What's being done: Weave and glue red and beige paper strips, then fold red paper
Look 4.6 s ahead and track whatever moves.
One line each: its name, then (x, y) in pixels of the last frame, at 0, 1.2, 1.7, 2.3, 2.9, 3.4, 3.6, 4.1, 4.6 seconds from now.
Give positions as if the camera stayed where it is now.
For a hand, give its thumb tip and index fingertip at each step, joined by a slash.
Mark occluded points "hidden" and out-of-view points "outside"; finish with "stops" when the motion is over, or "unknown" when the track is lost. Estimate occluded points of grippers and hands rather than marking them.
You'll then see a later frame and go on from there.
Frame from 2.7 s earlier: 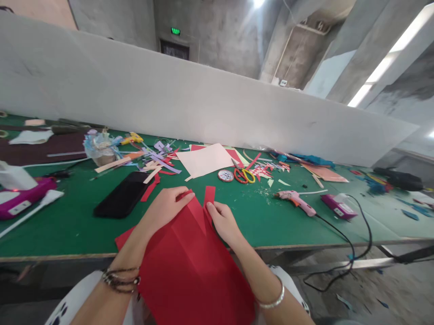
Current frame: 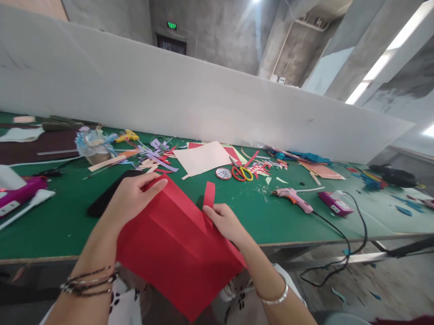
large red paper sheet: (176, 246) (173, 239) (172, 233) (170, 232) (172, 231) (172, 231) (172, 229) stops
red paper strip: (210, 196) (212, 197) (214, 197) (215, 195) (219, 194) (223, 192) (230, 187) (224, 186) (226, 188)
left hand: (167, 182)/(163, 183) (153, 179)/(148, 184) (146, 177)/(141, 184) (138, 173)/(134, 180) (137, 174)/(132, 180) (133, 171)/(131, 176) (133, 171)/(130, 176) (130, 171)/(127, 175) (130, 171)/(126, 176)
right hand: (203, 206)/(217, 220) (211, 200)/(216, 218) (209, 206)/(224, 219) (212, 206)/(228, 217) (218, 208)/(231, 218) (222, 197)/(229, 211) (227, 193)/(227, 208) (226, 198)/(234, 212) (231, 195)/(237, 211)

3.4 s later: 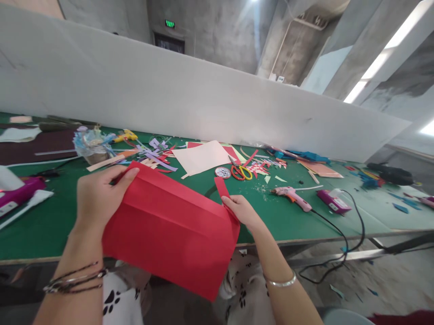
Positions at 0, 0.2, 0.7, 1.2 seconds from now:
right hand: (221, 196)/(228, 210) (226, 192)/(226, 207) (225, 197)/(233, 210) (230, 194)/(236, 209)

